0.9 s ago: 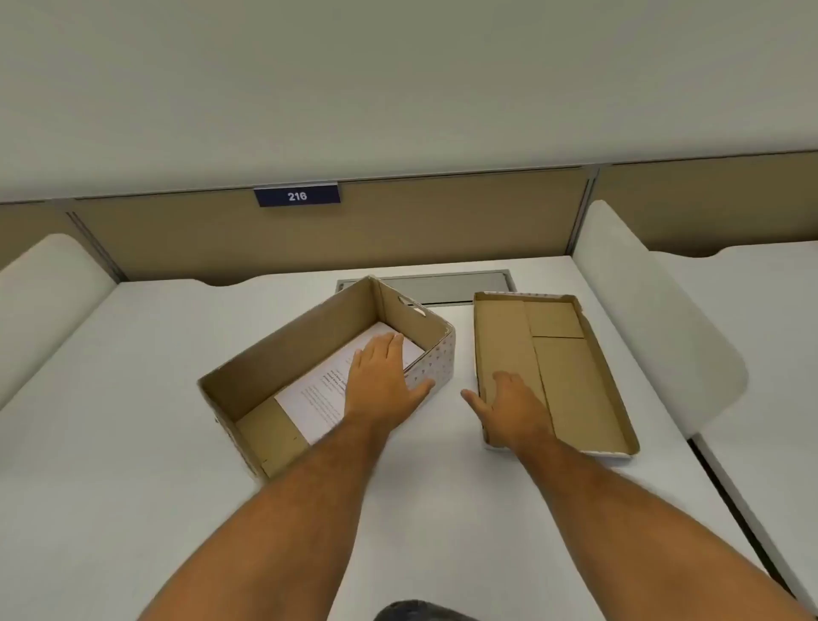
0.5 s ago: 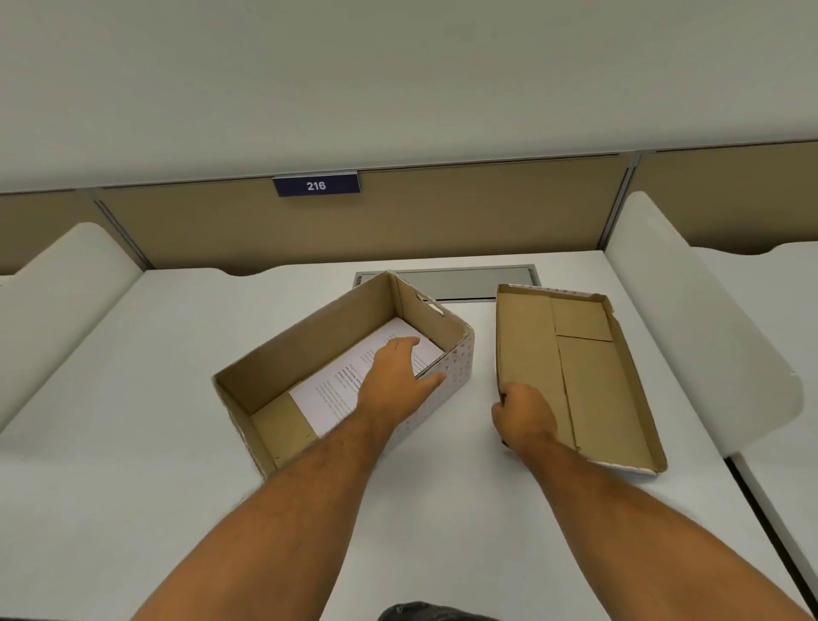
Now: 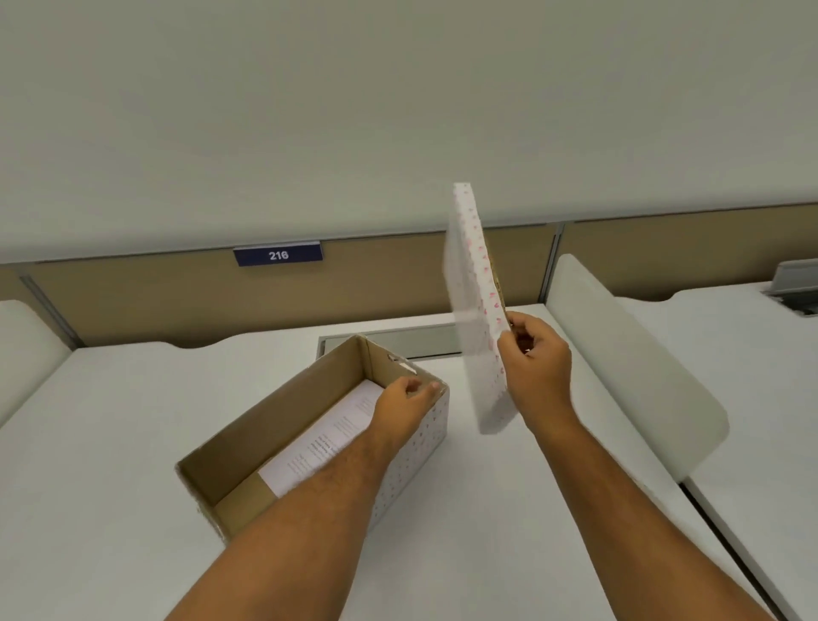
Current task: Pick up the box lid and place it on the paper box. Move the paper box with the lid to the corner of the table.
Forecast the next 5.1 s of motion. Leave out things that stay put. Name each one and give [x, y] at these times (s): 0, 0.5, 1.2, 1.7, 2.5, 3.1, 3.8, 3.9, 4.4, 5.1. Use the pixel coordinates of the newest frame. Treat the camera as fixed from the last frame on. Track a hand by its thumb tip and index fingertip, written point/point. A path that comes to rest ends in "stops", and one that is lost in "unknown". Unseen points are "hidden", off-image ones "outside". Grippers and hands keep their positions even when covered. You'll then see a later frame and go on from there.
heart-patterned box lid: [477, 307] [406, 263] [319, 424] [314, 443] [325, 447] [319, 449] [212, 395] [164, 380] [65, 380] [5, 373]
heart-patterned cardboard box: [316, 438] [322, 480] [322, 480] [322, 480] [322, 480] [319, 480] [225, 421] [182, 407] [93, 423] [42, 411]
left hand: [435, 378]/[428, 385] [348, 314]/[366, 331] [258, 395]/[246, 403] [257, 411]/[238, 422] [291, 418]/[281, 386] [276, 408]/[280, 383] [154, 375]/[155, 362] [110, 368]/[111, 357] [26, 383]/[17, 381] [44, 415]/[41, 401]
right hand: [503, 328]/[498, 316] [461, 326]/[464, 298] [342, 458]/[351, 474] [339, 490]/[353, 499] [365, 452]/[395, 447] [365, 452]/[384, 455] [220, 444]/[270, 425] [190, 430]/[236, 411] [103, 402]/[143, 391] [39, 425]/[92, 389]

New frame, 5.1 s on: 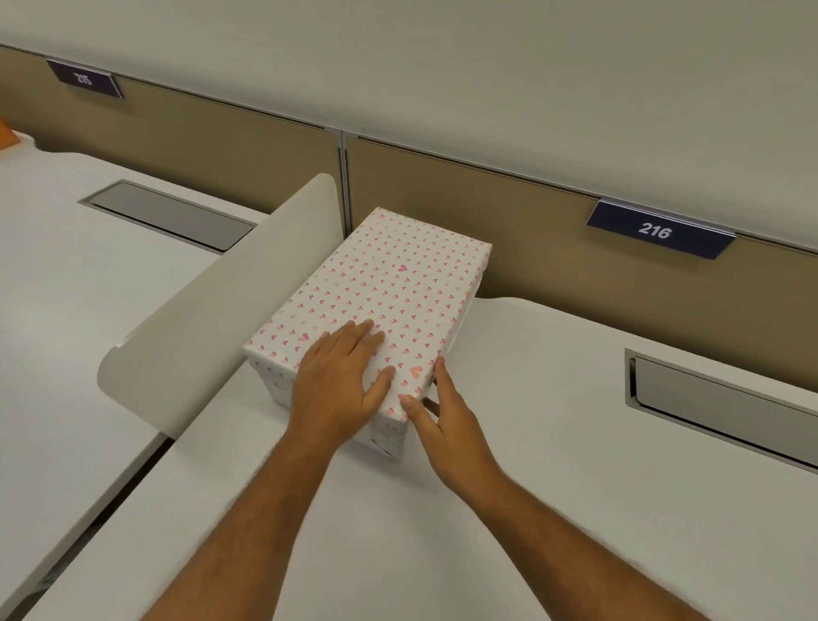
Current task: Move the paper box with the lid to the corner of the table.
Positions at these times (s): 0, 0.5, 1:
heart-patterned box lid: [377, 303] [345, 257] [352, 256]
heart-patterned cardboard box: [372, 346] [345, 296] [355, 304]
left hand: [392, 367]/[375, 335] [349, 304]/[339, 281] [375, 311]/[342, 276]
right hand: [400, 390]/[433, 348] [357, 324]/[391, 294] [427, 362]/[461, 330]

